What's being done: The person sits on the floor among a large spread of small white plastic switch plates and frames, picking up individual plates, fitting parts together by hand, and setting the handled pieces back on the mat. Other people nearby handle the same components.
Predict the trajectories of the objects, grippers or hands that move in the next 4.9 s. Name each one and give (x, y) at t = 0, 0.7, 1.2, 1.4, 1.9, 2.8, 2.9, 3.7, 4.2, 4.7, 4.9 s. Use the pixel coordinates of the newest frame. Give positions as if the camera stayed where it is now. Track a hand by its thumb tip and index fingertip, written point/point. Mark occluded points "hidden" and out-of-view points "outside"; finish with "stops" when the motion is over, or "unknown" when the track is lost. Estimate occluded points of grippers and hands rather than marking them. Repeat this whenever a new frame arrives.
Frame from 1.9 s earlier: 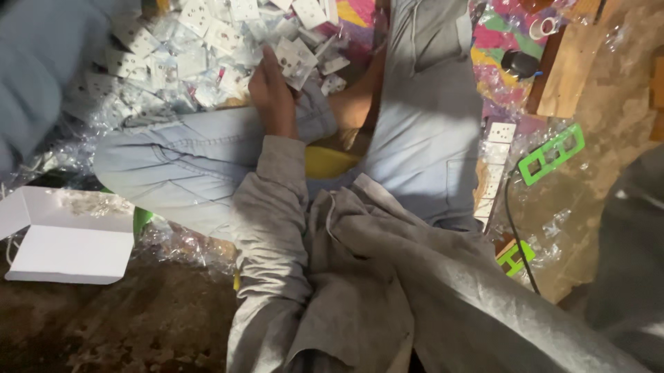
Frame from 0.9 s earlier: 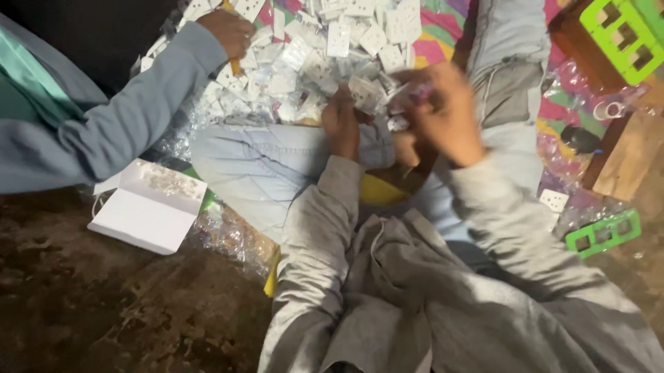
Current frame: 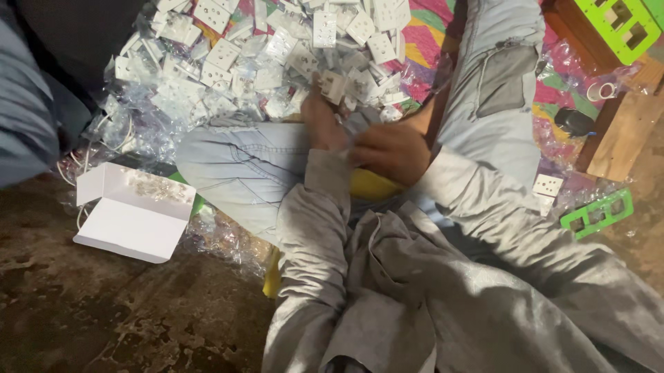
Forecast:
yellow-handled screwdriver: hidden (401, 102) outside outside outside (404, 109) (395, 105) (383, 118) (377, 112) (375, 120) (374, 123)
white socket plate: (332, 86) (367, 95) hidden hidden hidden hidden hidden hidden hidden hidden hidden
white socket plate: hidden hidden hidden hidden hidden (363, 90) (361, 95) (374, 108) (366, 104) (361, 108) (357, 111)
left hand: (316, 78)/(332, 88) (352, 79)/(348, 101) (316, 72)/(337, 79) (322, 73)/(334, 83) (329, 74)/(340, 87) (338, 76)/(350, 88) (330, 79)/(347, 87) (351, 86)/(355, 92) (332, 83)/(349, 94) (327, 80)/(355, 99) (330, 81)/(359, 104)
right hand: (370, 165)/(360, 153) (386, 104)/(386, 91) outside outside (394, 65)/(389, 38) (392, 102)/(384, 84) (393, 109)/(383, 85) (385, 126)/(387, 116) (378, 121)/(394, 120) (376, 118)/(385, 118) (373, 123)/(378, 113)

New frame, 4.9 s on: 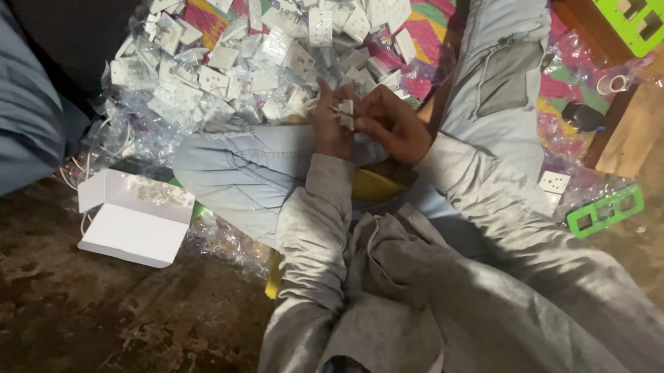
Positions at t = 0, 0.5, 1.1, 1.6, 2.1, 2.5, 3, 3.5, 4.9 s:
yellow-handled screwdriver: (362, 124) (360, 132) hidden hidden hidden (417, 80) (409, 84) (413, 77) (425, 76)
white socket plate: (345, 113) (342, 118) (374, 94) (378, 88) hidden hidden hidden hidden hidden
white socket plate: hidden hidden hidden hidden hidden hidden (365, 72) (379, 82) (320, 92)
left hand: (318, 82)/(348, 105) (311, 86)/(338, 104) (360, 83)/(353, 85) (368, 75)/(359, 76) (334, 56)/(343, 55) (332, 69)/(350, 68) (357, 72)/(368, 66) (372, 81)/(374, 75) (295, 73)/(325, 76)
right hand: (360, 125)/(365, 115) (373, 143)/(373, 130) (371, 93)/(382, 81) (379, 82)/(384, 77) (401, 53)/(397, 58) (398, 71)/(402, 61) (384, 81)/(384, 68) (394, 79)/(392, 80) (403, 78)/(405, 74)

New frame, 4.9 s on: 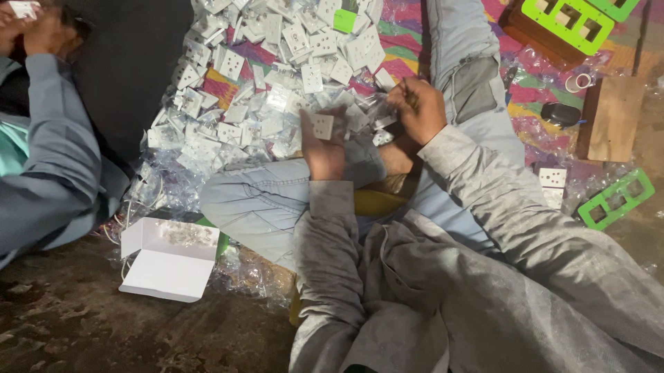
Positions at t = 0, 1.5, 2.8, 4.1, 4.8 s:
yellow-handled screwdriver: (409, 97) (435, 72) hidden hidden (411, 104)
left hand: (299, 114)/(325, 112) (304, 112)/(319, 112) (312, 108)/(326, 111) (354, 80)/(345, 72) (367, 110)/(339, 83)
right hand: (391, 102)/(391, 98) (405, 83)/(424, 66) (373, 123)/(381, 118) (213, 193)/(195, 187) (390, 55)/(387, 66)

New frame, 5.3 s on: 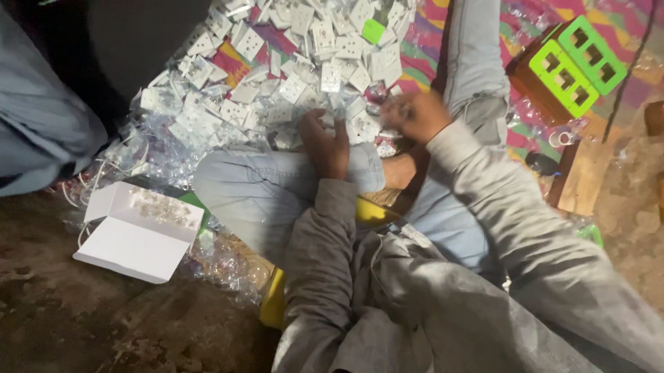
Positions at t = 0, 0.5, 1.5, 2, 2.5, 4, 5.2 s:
yellow-handled screwdriver: (405, 110) (401, 107) (395, 103) (402, 139) (374, 140) hidden hidden
white socket plate: hidden hidden (362, 105) (360, 114) (350, 127) (357, 132) (369, 135)
left hand: (336, 121)/(320, 113) (309, 120)/(291, 119) (347, 111)/(338, 108) (354, 114)/(351, 102) (336, 113)/(345, 116) (328, 112)/(353, 124) (351, 117)/(360, 126)
right hand: (386, 110)/(386, 104) (347, 148)/(339, 120) (371, 122)/(380, 111) (392, 136)/(385, 110) (382, 148)/(374, 133) (371, 149)/(380, 146) (383, 137)/(380, 119)

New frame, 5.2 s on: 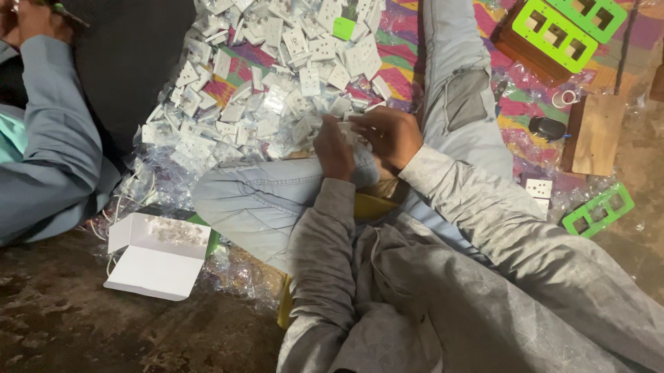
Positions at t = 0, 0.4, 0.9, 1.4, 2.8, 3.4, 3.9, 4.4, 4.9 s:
yellow-handled screwdriver: hidden hidden (384, 107) (378, 112) (396, 102) (386, 106) (379, 121) (381, 112) (384, 108)
white socket plate: (348, 133) (352, 130) (362, 136) (354, 133) (339, 120) (349, 120) (349, 128) (353, 119) (332, 127)
left hand: (328, 118)/(342, 125) (336, 117)/(344, 116) (344, 117)/(361, 124) (331, 113)/(353, 125) (322, 110)/(332, 98) (360, 119)/(348, 99) (361, 124)/(343, 102) (367, 122)/(355, 104) (330, 120)/(335, 109)
right hand: (358, 133)/(351, 117) (364, 134)/(360, 120) (371, 108)/(371, 108) (360, 126)/(364, 122) (380, 105)/(399, 82) (362, 119)/(365, 106) (359, 127)/(360, 120) (368, 111)/(372, 109) (368, 115)/(370, 113)

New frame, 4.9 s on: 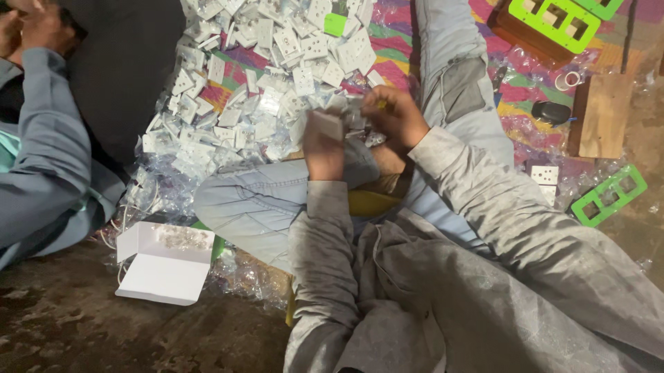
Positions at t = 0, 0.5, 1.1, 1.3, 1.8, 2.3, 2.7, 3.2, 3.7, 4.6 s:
yellow-handled screwdriver: (379, 103) (375, 103) (373, 97) (373, 95) (396, 92) (415, 82) (378, 104) hidden hidden hidden
white socket plate: hidden hidden hidden hidden (319, 131) (287, 139) hidden hidden hidden hidden
left hand: (326, 119)/(329, 107) (310, 128)/(314, 113) (307, 112)/(322, 111) (318, 112)/(331, 112) (301, 123)/(309, 117) (265, 132)/(279, 131) (288, 126)/(285, 118) (335, 115)/(350, 107) (266, 137)/(282, 131) (278, 130)/(282, 130)
right hand: (363, 111)/(365, 109) (365, 123)/(366, 120) (363, 120)/(365, 117) (368, 116)/(369, 115) (397, 88)/(398, 87) (392, 85)/(403, 46) (364, 111)/(359, 107) (358, 126)/(356, 115) outside/(399, 14) (353, 129)/(348, 115)

